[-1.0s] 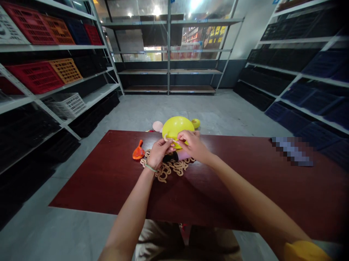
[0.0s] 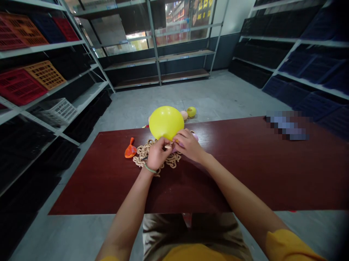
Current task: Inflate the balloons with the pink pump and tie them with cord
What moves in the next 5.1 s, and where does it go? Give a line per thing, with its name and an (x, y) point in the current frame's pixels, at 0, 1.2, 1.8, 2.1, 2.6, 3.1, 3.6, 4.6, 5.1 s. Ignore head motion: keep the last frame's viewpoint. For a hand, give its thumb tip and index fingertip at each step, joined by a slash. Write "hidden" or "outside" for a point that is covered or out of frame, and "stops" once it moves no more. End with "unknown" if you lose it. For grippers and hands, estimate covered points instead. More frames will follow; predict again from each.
yellow balloon: (166, 123) (161, 117) (168, 119) (168, 118) (169, 122) (171, 121) (186, 98) hidden hidden
orange balloon with print: (130, 150) (130, 150) (130, 150) (130, 150) (130, 150) (130, 150) (130, 150) (131, 143) (128, 143)
pink hand pump: (175, 148) (175, 148) (175, 148) (175, 148) (175, 148) (175, 148) (175, 148) (167, 142) (169, 144)
beige cord piece: (168, 144) (166, 148) (169, 143) (170, 141) (169, 142) (168, 142) (183, 127) hidden hidden
left hand: (172, 145)/(171, 145) (168, 145)/(167, 144) (168, 143)/(169, 142) (168, 141)/(168, 140) (167, 140)/(167, 140) (165, 139)/(166, 139) (175, 122)/(170, 113) (135, 142)/(131, 142) (126, 140)/(128, 138)
right hand: (175, 143)/(174, 143) (174, 142)/(171, 144) (178, 141)/(178, 142) (178, 139)/(178, 141) (174, 140)/(174, 142) (175, 139)/(176, 139) (187, 134)/(186, 133) (179, 145)/(175, 137) (179, 146)/(174, 135)

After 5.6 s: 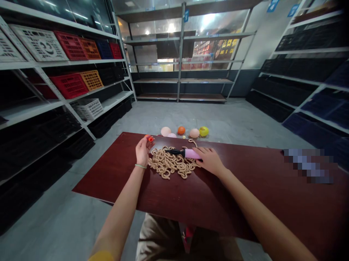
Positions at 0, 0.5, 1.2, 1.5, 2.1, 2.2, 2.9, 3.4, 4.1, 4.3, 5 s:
orange balloon with print: (150, 139) (162, 138) (165, 138) (165, 138) (165, 138) (165, 138) (167, 138) (165, 131) (179, 127) (180, 128) (170, 126)
pink hand pump: (190, 154) (194, 153) (192, 154) (192, 154) (191, 154) (191, 154) (192, 154) (192, 153) (199, 150) (199, 151) (195, 154)
left hand: (146, 138)/(150, 137) (159, 137)/(157, 133) (163, 139)/(161, 135) (167, 139)/(164, 136) (169, 139)/(158, 133) (167, 138)/(156, 133) (172, 141)/(159, 133) (171, 140)/(163, 139) (185, 126)/(189, 132) (185, 126)/(190, 133) (181, 133)/(182, 138)
right hand: (197, 159)/(193, 149) (200, 161)/(198, 149) (199, 160)/(198, 149) (198, 161)/(197, 150) (197, 162)/(197, 150) (197, 162)/(197, 150) (198, 162)/(197, 150) (197, 161)/(197, 149) (197, 159)/(201, 148) (198, 159)/(201, 149) (199, 161)/(201, 152)

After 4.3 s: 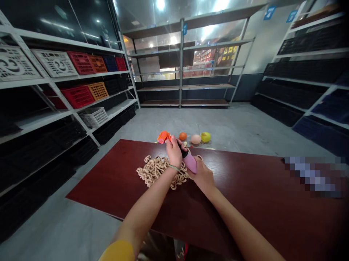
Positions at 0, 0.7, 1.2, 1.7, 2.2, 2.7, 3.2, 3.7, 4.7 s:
orange balloon with print: (164, 136) (156, 134) (148, 117) (128, 112) (146, 128) (149, 133) (124, 127) (135, 127) (141, 135)
pink hand pump: (188, 159) (185, 161) (184, 160) (179, 160) (183, 161) (189, 160) (184, 160) stops
left hand: (172, 134)/(178, 141) (169, 140)/(171, 146) (162, 125)/(163, 132) (145, 118)/(147, 125) (159, 132)/(161, 138) (165, 138)/(167, 142) (146, 131)/(146, 134) (152, 135)/(153, 139) (161, 136)/(163, 142)
right hand: (189, 167)/(192, 156) (190, 169)/(192, 160) (188, 169)/(191, 159) (184, 170)/(185, 160) (190, 169)/(191, 159) (195, 167)/(197, 157) (192, 167)/(194, 160) stops

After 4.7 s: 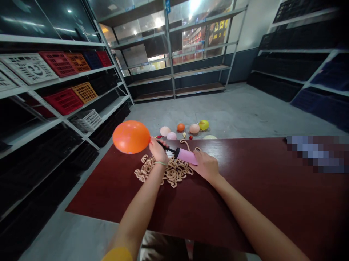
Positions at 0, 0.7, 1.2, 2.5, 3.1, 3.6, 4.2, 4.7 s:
orange balloon with print: (131, 137) (129, 136) (109, 136) (121, 126) (137, 130) (130, 137) (140, 130) (134, 129)
pink hand pump: (183, 155) (184, 155) (180, 157) (181, 156) (183, 155) (182, 155) (189, 152) (186, 154)
left hand: (153, 135)/(157, 141) (153, 136)/(154, 140) (138, 132)/(140, 137) (146, 134)/(146, 138) (159, 136)/(162, 140) (151, 133)/(156, 138) (167, 132)/(170, 135) (160, 133)/(162, 137)

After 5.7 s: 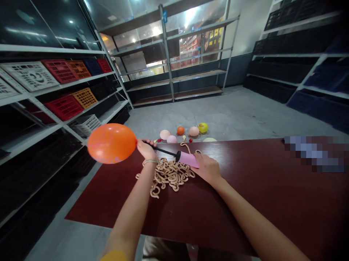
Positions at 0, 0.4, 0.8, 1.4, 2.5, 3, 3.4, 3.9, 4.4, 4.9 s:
orange balloon with print: (112, 143) (119, 128) (126, 134) (126, 140) (114, 128) (132, 133) (102, 141) (111, 139) (134, 130) (169, 141)
pink hand pump: (184, 158) (182, 159) (185, 159) (184, 158) (182, 158) (184, 158) (185, 157) (179, 168) (179, 169) (169, 173)
left hand: (144, 139)/(145, 141) (149, 138)/(148, 140) (156, 139)/(157, 143) (156, 141)/(157, 144) (145, 136)/(145, 138) (163, 142)/(165, 144) (131, 147)/(133, 148) (134, 153)/(136, 155) (147, 153)/(149, 159) (158, 159)/(159, 160)
right hand: (193, 164)/(194, 156) (192, 166)/(192, 158) (193, 165)/(195, 157) (193, 164)/(194, 156) (192, 165)/(192, 157) (191, 164)/(194, 156) (189, 164)/(194, 153) (186, 174)/(186, 162) (188, 172)/(186, 161) (163, 163)/(149, 157)

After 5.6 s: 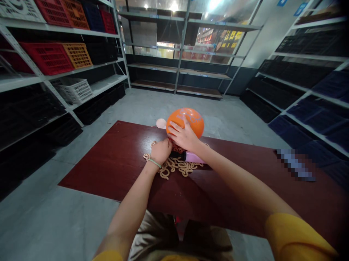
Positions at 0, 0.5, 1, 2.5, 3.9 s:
orange balloon with print: (185, 125) (199, 121) (196, 123) (187, 126) (181, 123)
beige cord piece: hidden hidden hidden (189, 152) (171, 132)
left hand: (170, 142)/(169, 145) (170, 137)/(172, 141) (180, 139)/(173, 138) (176, 142)/(177, 142) (168, 137)/(170, 138)
right hand: (173, 138)/(167, 135) (184, 133)/(177, 132) (181, 136)/(175, 135) (194, 146)/(194, 147) (178, 131)/(174, 131)

